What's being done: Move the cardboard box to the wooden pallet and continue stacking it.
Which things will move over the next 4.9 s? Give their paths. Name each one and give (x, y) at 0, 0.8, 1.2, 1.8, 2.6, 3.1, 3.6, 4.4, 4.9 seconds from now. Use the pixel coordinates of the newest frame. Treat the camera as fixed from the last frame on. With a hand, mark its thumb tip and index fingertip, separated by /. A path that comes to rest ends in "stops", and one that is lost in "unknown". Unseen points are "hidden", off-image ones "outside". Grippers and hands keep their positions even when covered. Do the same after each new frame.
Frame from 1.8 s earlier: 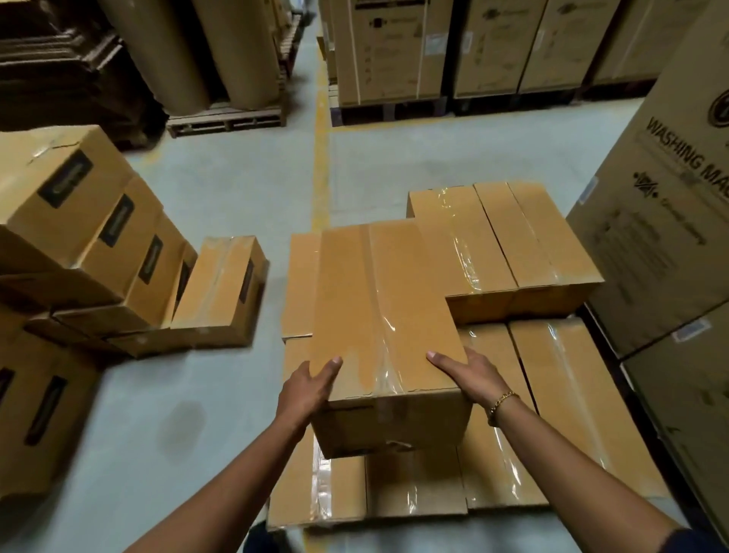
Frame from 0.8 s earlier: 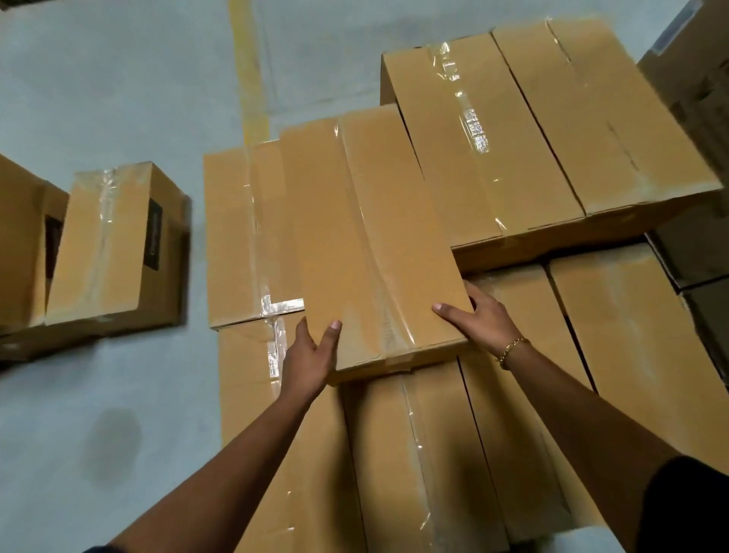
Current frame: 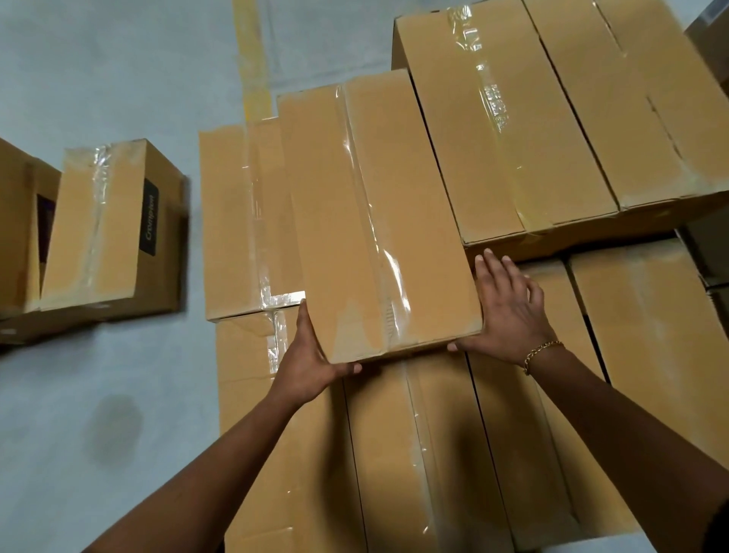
taped brown cardboard box: (376, 217) (369, 169) (368, 163) (369, 160) (369, 151) (370, 152) (387, 161) stops
left hand: (361, 372)/(316, 297) (346, 292)/(292, 235) (344, 285)/(290, 228) (341, 279)/(288, 224) (340, 272)/(288, 220) (343, 273)/(293, 224) (245, 255)/(226, 211) unknown
right hand: (444, 347)/(482, 256) (433, 270)/(460, 219) (433, 261)/(460, 225) (429, 257)/(460, 228) (427, 253)/(460, 227) (436, 262)/(460, 223) (385, 270)/(432, 234) unknown

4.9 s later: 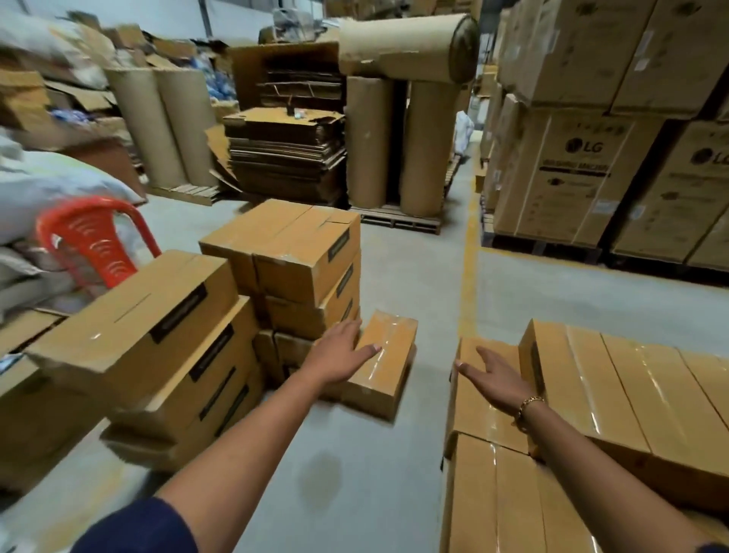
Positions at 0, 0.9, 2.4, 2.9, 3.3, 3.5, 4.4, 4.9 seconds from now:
brown cardboard box with scuffed corners: (383, 361) (383, 361) (384, 343) (394, 300) (399, 281) (393, 287) (455, 368) (487, 379)
left hand: (379, 342)/(361, 317) (344, 295)/(334, 292) (361, 342)/(354, 337) (369, 289)/(358, 292) (369, 262)/(358, 265) (360, 266)/(347, 268) (414, 353)/(398, 351) (455, 363)/(442, 363)
right hand: (455, 359)/(476, 344) (381, 310)/(396, 313) (395, 351)/(401, 356) (410, 294)/(423, 305) (418, 270)/(433, 282) (413, 278)/(428, 289) (503, 376)/(518, 389) (529, 387)/(539, 397)

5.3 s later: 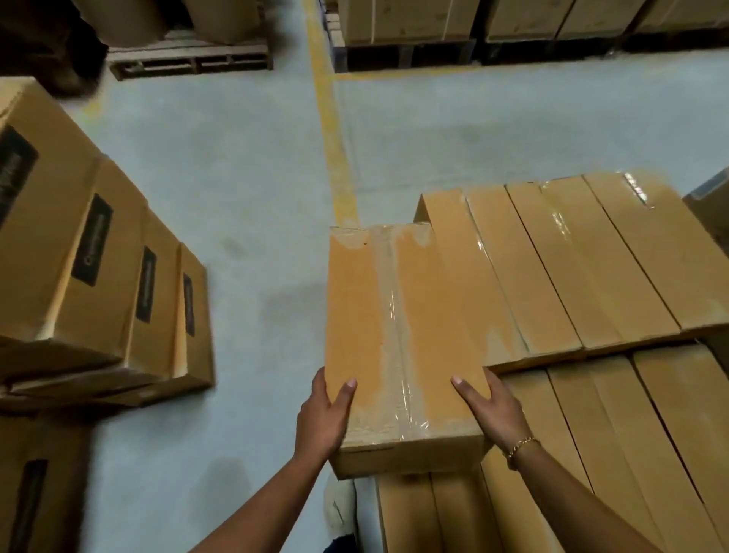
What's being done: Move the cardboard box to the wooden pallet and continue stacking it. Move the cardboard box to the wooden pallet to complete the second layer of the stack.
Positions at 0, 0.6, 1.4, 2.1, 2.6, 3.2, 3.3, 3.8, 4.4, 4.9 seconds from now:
brown cardboard box with scuffed corners: (396, 342) (409, 341) (413, 343) (405, 306) (402, 290) (401, 285) stops
left hand: (350, 378)/(329, 365) (385, 397)/(357, 382) (424, 470)/(369, 401) (406, 413)/(365, 358) (402, 390)/(366, 339) (400, 384)/(363, 334) (399, 384)/(364, 334) (393, 371)/(360, 334) outside/(289, 543) unknown
right hand: (455, 378)/(481, 363) (465, 391)/(474, 374) (471, 459)/(492, 387) (458, 399)/(484, 340) (459, 375)/(477, 344) (457, 371)/(478, 347) (457, 371)/(478, 347) (464, 373)/(485, 340) outside/(518, 471) unknown

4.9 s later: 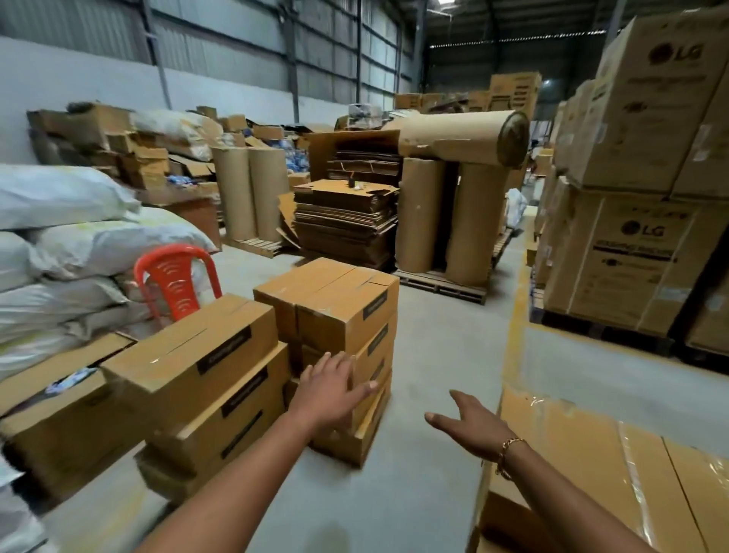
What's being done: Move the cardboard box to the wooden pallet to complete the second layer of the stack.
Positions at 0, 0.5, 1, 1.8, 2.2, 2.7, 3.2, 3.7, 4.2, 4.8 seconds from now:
brown cardboard box with cut flap: (350, 306) (350, 306) (350, 306) (350, 306) (350, 306) (348, 307) (356, 308) (358, 302) (392, 308) (430, 368)
left hand: (374, 378)/(355, 352) (290, 320)/(283, 305) (294, 291)/(288, 282) (317, 273)/(310, 271) (318, 282)/(312, 283) (319, 291)/(312, 293) (325, 294)/(318, 301) (329, 287)/(326, 294) (357, 291)/(351, 296) (380, 341)/(377, 346)
right hand: (426, 411)/(450, 385) (337, 342)/(366, 334) (330, 303)/(354, 304) (344, 287)/(360, 293) (347, 302)/(358, 308) (347, 306)/(355, 313) (354, 309)/(362, 319) (355, 298)/(361, 310) (384, 306)/(392, 320) (412, 374)/(422, 394)

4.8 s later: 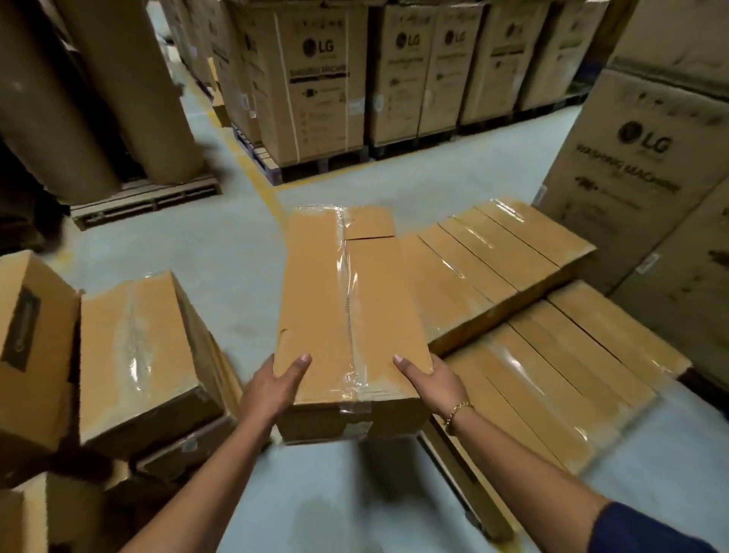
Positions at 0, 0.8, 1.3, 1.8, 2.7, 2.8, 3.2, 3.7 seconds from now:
brown cardboard box with cut flap: (350, 317) (632, 470) outside outside (718, 311) (707, 311) (676, 316) (661, 314)
left hand: (306, 351)/(288, 354) (627, 518)/(553, 485) outside outside outside/(719, 344) outside/(709, 346) (720, 347)/(690, 351) (699, 347)/(668, 353)
right hand: (394, 353)/(406, 359) outside outside outside outside outside outside/(721, 334) (723, 332)/(707, 331)

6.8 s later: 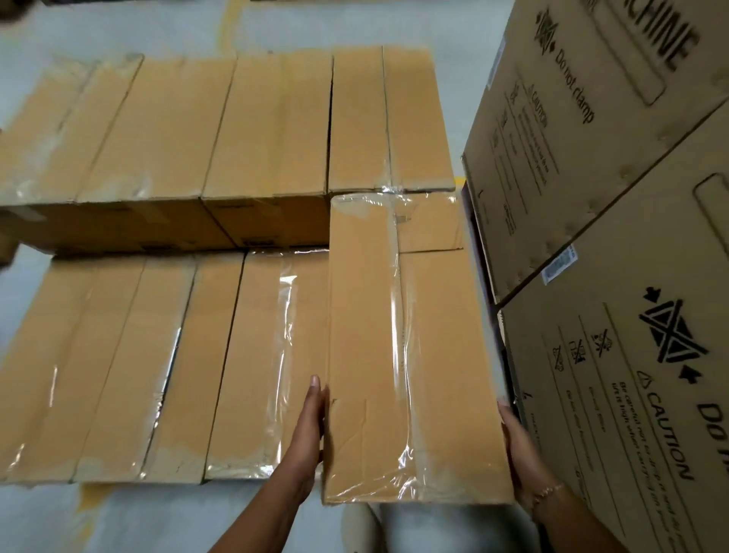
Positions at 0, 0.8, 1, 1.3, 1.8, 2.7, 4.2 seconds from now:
brown cardboard box with cut flap: (410, 342) (372, 392) (372, 392) (372, 392) hidden hidden hidden

